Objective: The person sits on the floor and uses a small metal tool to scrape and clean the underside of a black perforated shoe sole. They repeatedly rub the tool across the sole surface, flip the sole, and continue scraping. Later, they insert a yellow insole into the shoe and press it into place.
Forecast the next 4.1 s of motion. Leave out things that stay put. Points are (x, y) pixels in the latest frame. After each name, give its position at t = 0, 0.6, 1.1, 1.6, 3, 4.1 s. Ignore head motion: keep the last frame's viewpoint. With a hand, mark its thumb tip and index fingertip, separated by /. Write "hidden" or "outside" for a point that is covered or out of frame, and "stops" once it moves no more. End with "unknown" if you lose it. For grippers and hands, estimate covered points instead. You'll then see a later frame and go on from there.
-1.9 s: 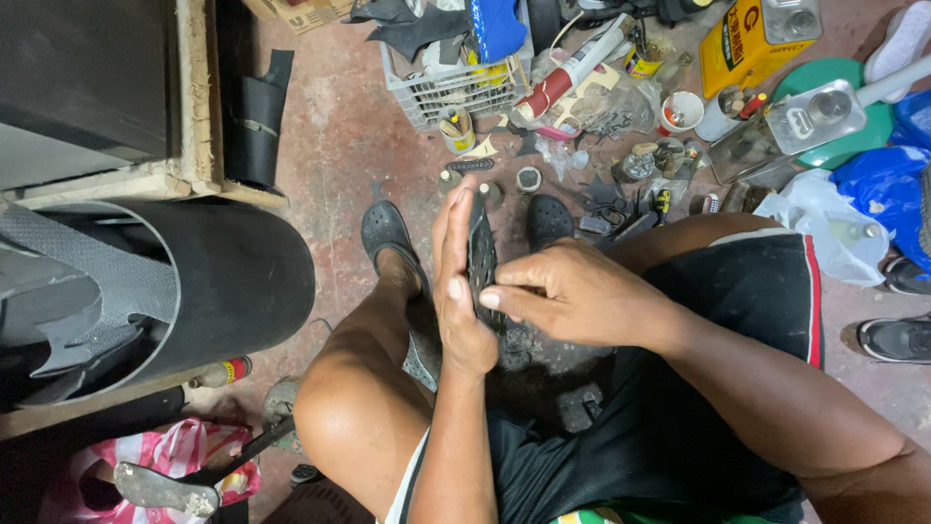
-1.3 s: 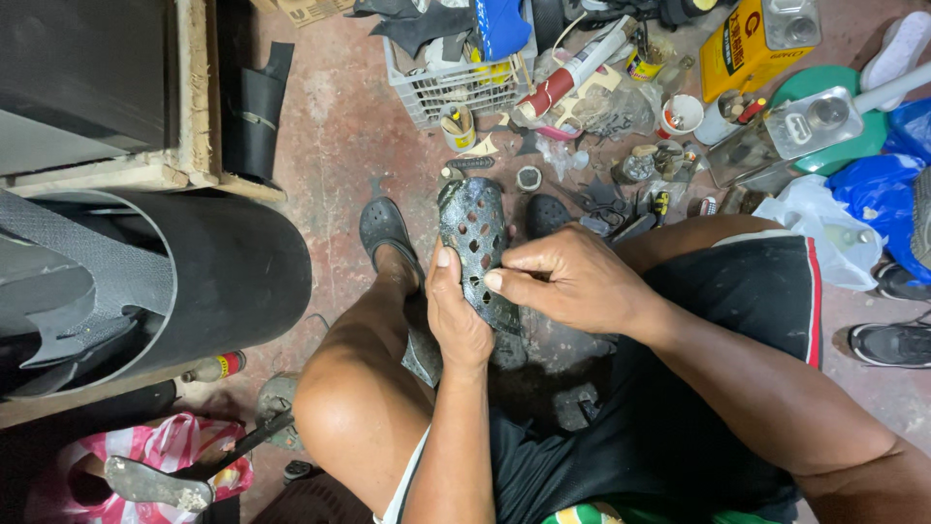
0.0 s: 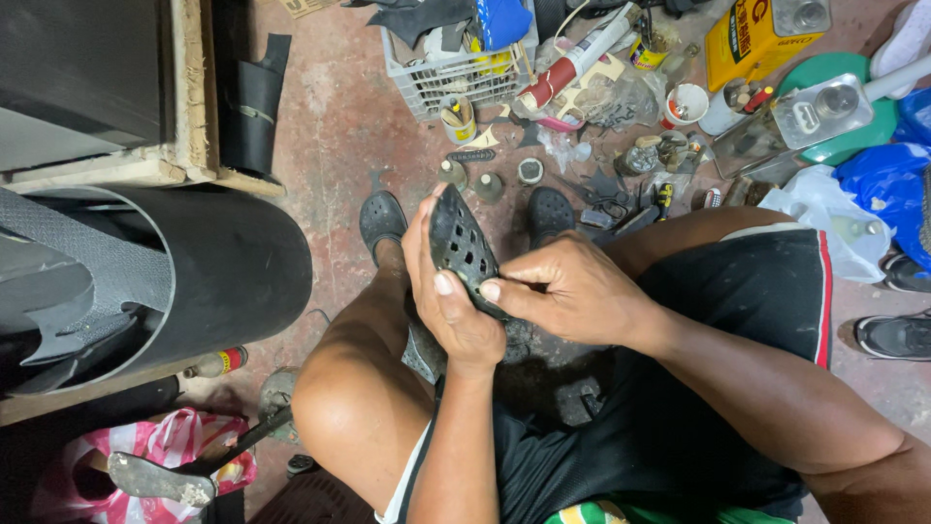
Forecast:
black perforated shoe piece: (461, 250) (459, 249) (475, 250) (470, 248) (475, 238) (495, 241)
small metal awl with wooden handle: (524, 285) (533, 282) (541, 279) (509, 272) (523, 287) (530, 262)
left hand: (438, 276)/(440, 202) (432, 272)/(442, 198) (438, 260)/(469, 200) (433, 258)/(465, 238) (448, 245)/(466, 239) (478, 245)/(484, 245)
right hand: (492, 294)/(518, 299) (489, 295)/(521, 290) (497, 290)/(540, 291) (488, 277)/(506, 279) (494, 297)/(539, 285) (502, 267)/(538, 271)

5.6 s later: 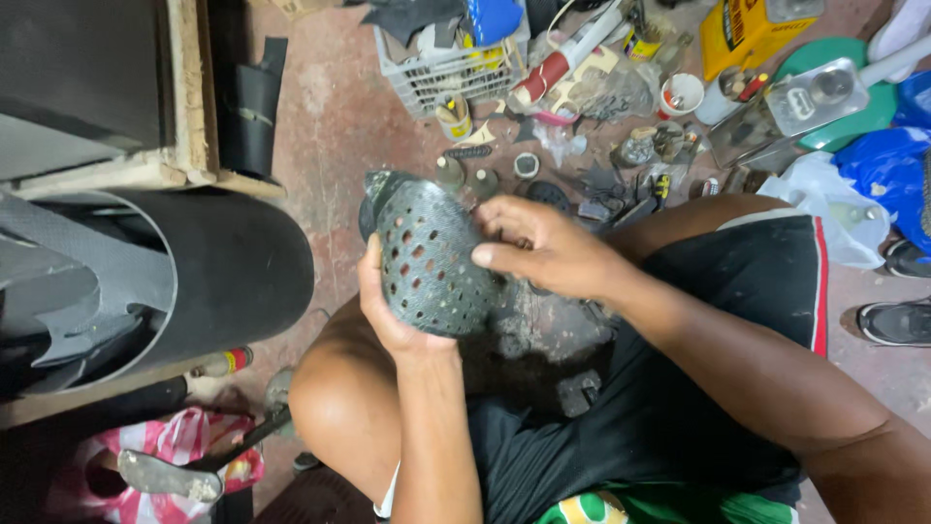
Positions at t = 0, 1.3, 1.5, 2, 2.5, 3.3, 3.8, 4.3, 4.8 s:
black perforated shoe piece: (429, 256) (433, 214) (438, 211) (432, 184) (440, 180) (482, 196) (489, 211) (475, 204) (489, 217)
small metal awl with wooden handle: (512, 239) (530, 203) (531, 216) (559, 193) (472, 235) (488, 238) (525, 245) (492, 237) (526, 243)
left hand: (364, 244)/(398, 214) (404, 234)/(428, 251) (394, 244)/(415, 215) (425, 231)/(435, 216) (430, 238)/(441, 226) (461, 240)/(463, 220) (464, 239)/(470, 218) (456, 237)/(465, 220) (464, 239)/(480, 228)
right hand: (485, 257)/(479, 232) (498, 214)/(501, 205) (490, 224)/(496, 191) (555, 153)/(542, 161) (484, 243)/(469, 224) (489, 248)/(517, 236) (497, 249)/(536, 255) (488, 247)/(520, 242) (495, 251)/(537, 255)

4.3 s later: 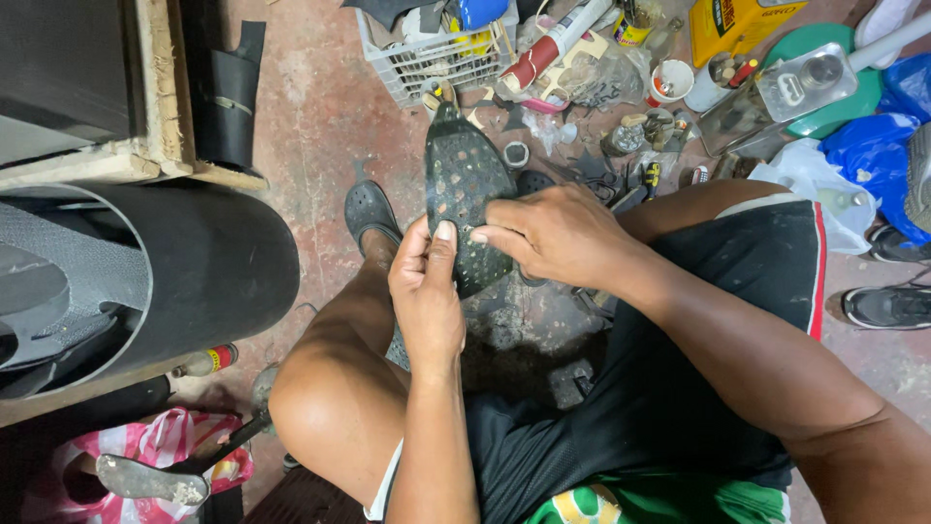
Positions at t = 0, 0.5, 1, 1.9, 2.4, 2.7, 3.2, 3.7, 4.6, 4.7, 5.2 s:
black perforated shoe piece: (465, 194) (480, 207) (456, 188) (461, 211) (445, 198) (433, 209) (460, 196) (425, 192) (425, 175) (423, 172) (448, 179)
small metal awl with wooden handle: (483, 227) (518, 233) (481, 238) (510, 241) (478, 237) (516, 202) (491, 228) (518, 221) (463, 217) stops
left hand: (446, 228)/(455, 210) (454, 230)/(470, 218) (426, 224)/(441, 218) (429, 222)/(446, 214) (417, 226)/(433, 215) (398, 231)/(347, 197) (467, 230)/(467, 225) (379, 222)/(403, 227) (434, 232)/(430, 201) (433, 235)/(420, 201) (440, 235)/(428, 207)
right hand: (479, 238)/(513, 232) (487, 241)/(530, 245) (479, 252)/(509, 244) (482, 249)/(527, 252) (473, 248)/(504, 244) (519, 210)/(510, 228) (501, 235)/(489, 233) (479, 243)/(486, 218) (482, 227)/(464, 206) (483, 228)/(463, 205) (483, 228)/(484, 215)

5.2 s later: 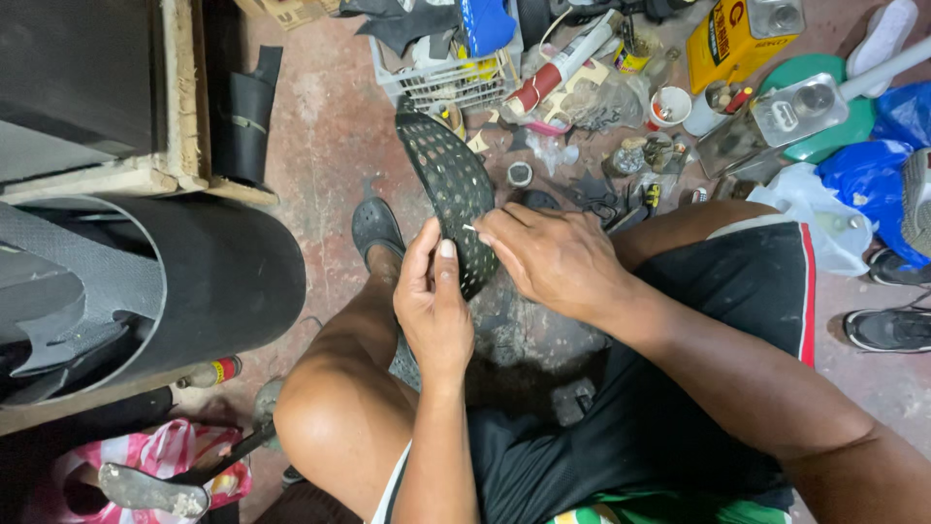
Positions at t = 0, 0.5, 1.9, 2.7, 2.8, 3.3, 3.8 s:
black perforated shoe piece: (454, 196) (492, 203) (478, 202) (470, 199) (466, 220) (446, 230) (396, 240)
small metal awl with wooden handle: (474, 229) (517, 248) (523, 238) (516, 234) (516, 234) (511, 231) (512, 256)
left hand: (446, 249)/(435, 223) (466, 257)/(463, 230) (463, 255)/(461, 232) (440, 250)/(438, 231) (429, 239)/(422, 215) (462, 256)/(448, 220) (416, 254)/(396, 234)
right hand: (487, 243)/(489, 230) (500, 254)/(541, 252) (492, 247)/(532, 264) (508, 252)/(545, 252) (489, 241)/(515, 247) (474, 247)/(496, 246) (487, 260)/(474, 234)

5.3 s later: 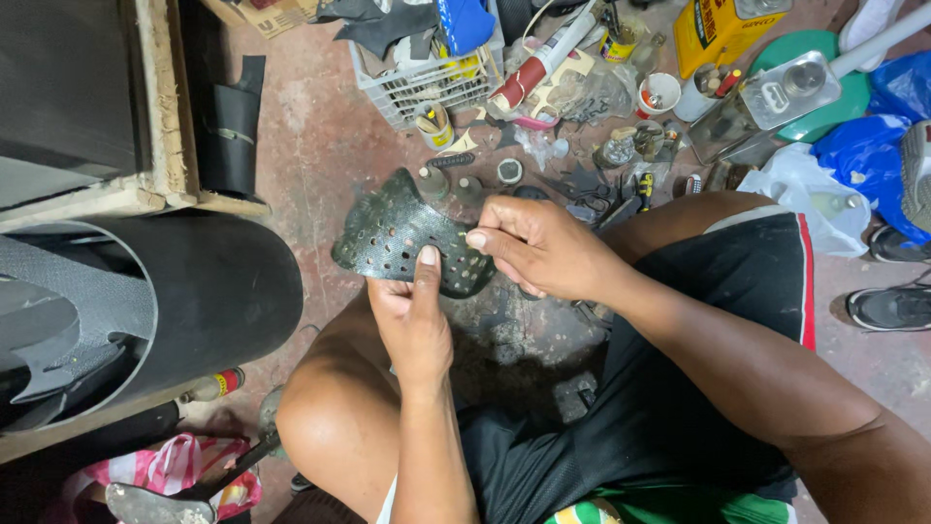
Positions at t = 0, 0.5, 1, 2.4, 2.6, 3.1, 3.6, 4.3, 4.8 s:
small metal awl with wooden handle: (495, 237) (507, 251) (497, 245) (506, 218) (495, 245) (470, 245) (472, 243) (491, 250) (490, 244)
left hand: (429, 255)/(416, 242) (427, 251)/(406, 222) (410, 251)/(383, 236) (400, 248)/(388, 224) (425, 252)/(388, 222) (424, 252)/(388, 228) (428, 254)/(393, 231) (418, 256)/(384, 227) (432, 253)/(398, 225)
right hand: (473, 240)/(493, 255) (475, 258)/(513, 264) (469, 254)/(487, 249) (500, 233)/(504, 221) (505, 253)/(508, 241) (485, 253)/(470, 234) (494, 257)/(468, 230) (473, 255)/(466, 255) (473, 249)/(481, 241)

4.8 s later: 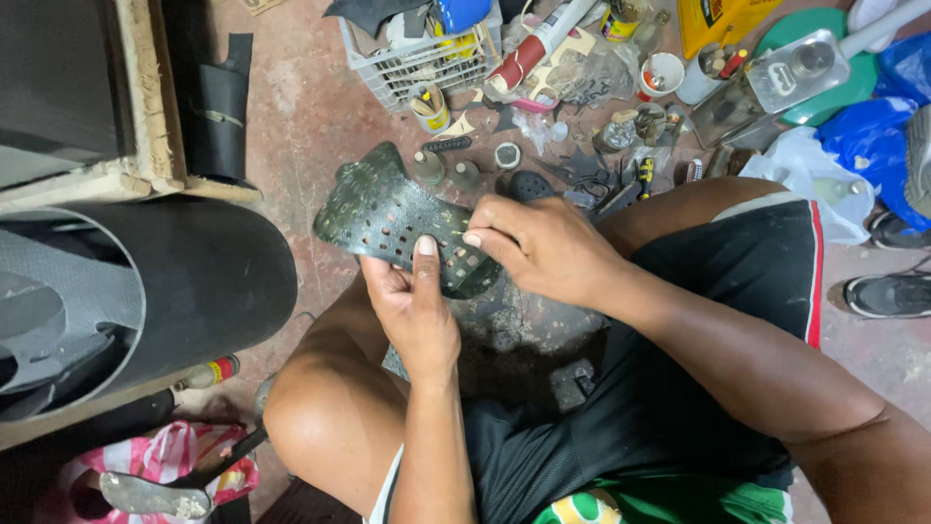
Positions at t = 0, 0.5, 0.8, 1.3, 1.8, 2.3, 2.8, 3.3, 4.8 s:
black perforated shoe piece: (402, 218) (411, 220) (409, 224) (402, 224) (407, 221) (417, 214) (421, 223) (422, 219) (472, 267)
small metal awl with wooden handle: (487, 233) (505, 245) (489, 261) (466, 235) (468, 233) (486, 234) (504, 234) (513, 214) (506, 236)
left hand: (428, 242)/(393, 213) (434, 241)/(406, 212) (426, 240)/(397, 212) (427, 241)/(391, 212) (429, 240)/(392, 212) (444, 244)/(429, 224) (436, 243)/(420, 222) (440, 236)/(421, 216) (461, 242)/(456, 223)
right hand: (470, 238)/(478, 229) (473, 250)/(511, 250) (479, 268)/(516, 263) (471, 243)/(487, 232) (473, 240)/(485, 235) (479, 251)/(499, 240) (479, 246)/(517, 266) (498, 212)/(536, 223) (483, 242)/(481, 224)

